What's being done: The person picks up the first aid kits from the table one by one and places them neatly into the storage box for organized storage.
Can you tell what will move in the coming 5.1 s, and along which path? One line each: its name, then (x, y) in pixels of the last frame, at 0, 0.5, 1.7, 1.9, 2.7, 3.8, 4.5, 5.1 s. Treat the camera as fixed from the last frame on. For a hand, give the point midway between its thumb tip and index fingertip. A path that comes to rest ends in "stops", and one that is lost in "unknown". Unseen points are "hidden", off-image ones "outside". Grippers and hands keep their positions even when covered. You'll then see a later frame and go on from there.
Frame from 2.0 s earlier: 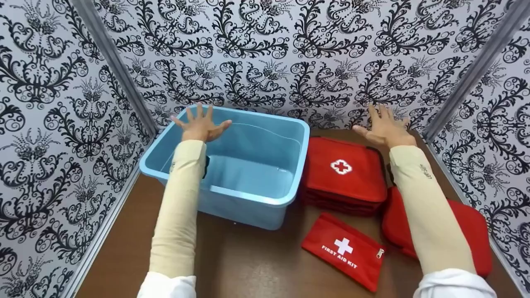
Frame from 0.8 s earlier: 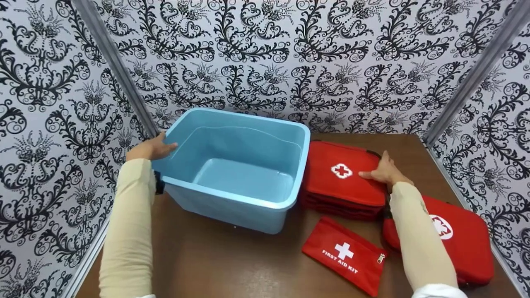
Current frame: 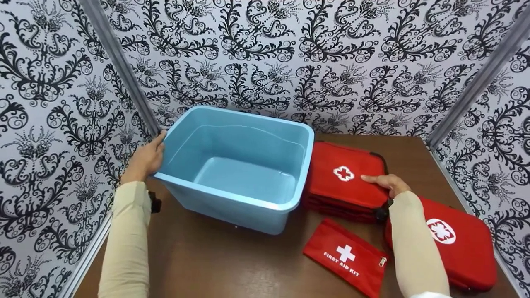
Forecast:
red soft first aid bag with black trim: (344, 180) (344, 180) (342, 177) (342, 178) (344, 174) (367, 159) (362, 141) (358, 124)
right hand: (371, 183) (372, 183) (370, 174) (368, 174) (372, 169) (406, 163) unknown

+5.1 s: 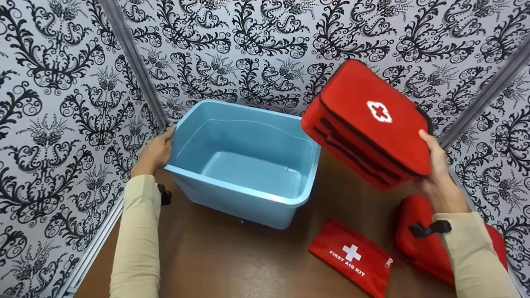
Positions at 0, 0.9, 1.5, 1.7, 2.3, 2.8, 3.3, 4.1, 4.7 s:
red soft first aid bag with black trim: (370, 123) (303, 119) (264, 128) (255, 131) (244, 141) (238, 145) (234, 146) (228, 152) (229, 156)
right hand: (415, 134) (349, 132) (309, 134) (300, 135) (285, 140) (275, 138) (265, 134) (253, 139) (252, 145)

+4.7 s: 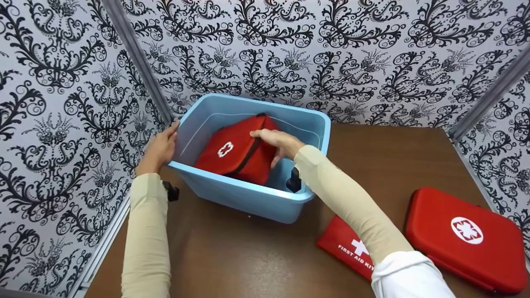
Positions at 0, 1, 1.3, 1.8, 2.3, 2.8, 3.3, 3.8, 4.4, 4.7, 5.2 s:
right hand: (258, 139) (260, 147) (260, 151) (264, 158) (268, 160) (269, 161) (260, 156) (255, 149) (264, 129) (278, 120) (316, 117)

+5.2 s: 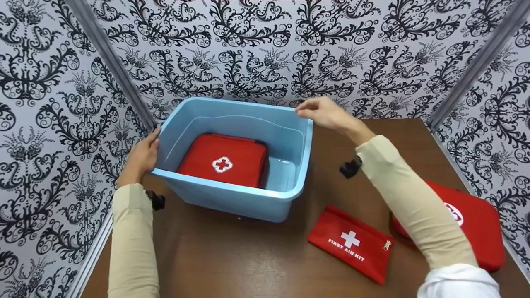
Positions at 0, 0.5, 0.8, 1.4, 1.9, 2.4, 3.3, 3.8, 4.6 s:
right hand: (298, 115) (333, 119) (354, 127) (384, 147) (418, 162) (449, 181) unknown

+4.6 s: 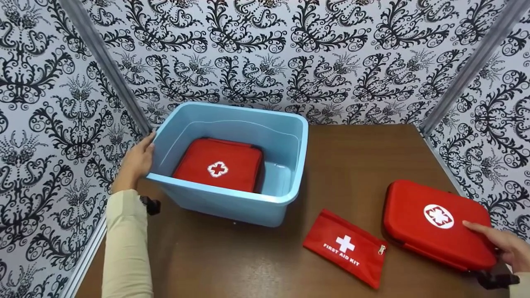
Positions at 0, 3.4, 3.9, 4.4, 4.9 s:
red hard-shell first aid case with round logo: (438, 223) (361, 145) (330, 140) (295, 138) (271, 135)
right hand: (474, 235) (403, 156) (372, 149) (336, 144) (312, 137)

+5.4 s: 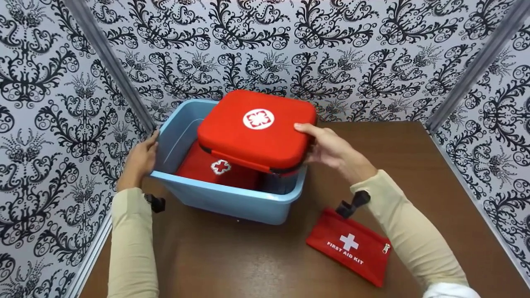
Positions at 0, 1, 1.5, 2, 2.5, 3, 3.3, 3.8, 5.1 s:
red hard-shell first aid case with round logo: (257, 129) (227, 134) (218, 139) (208, 148) (209, 151) (211, 153) (213, 155) stops
right hand: (294, 129) (254, 127) (242, 134) (231, 140) (234, 145) (244, 151) (248, 157) (253, 148) (303, 147)

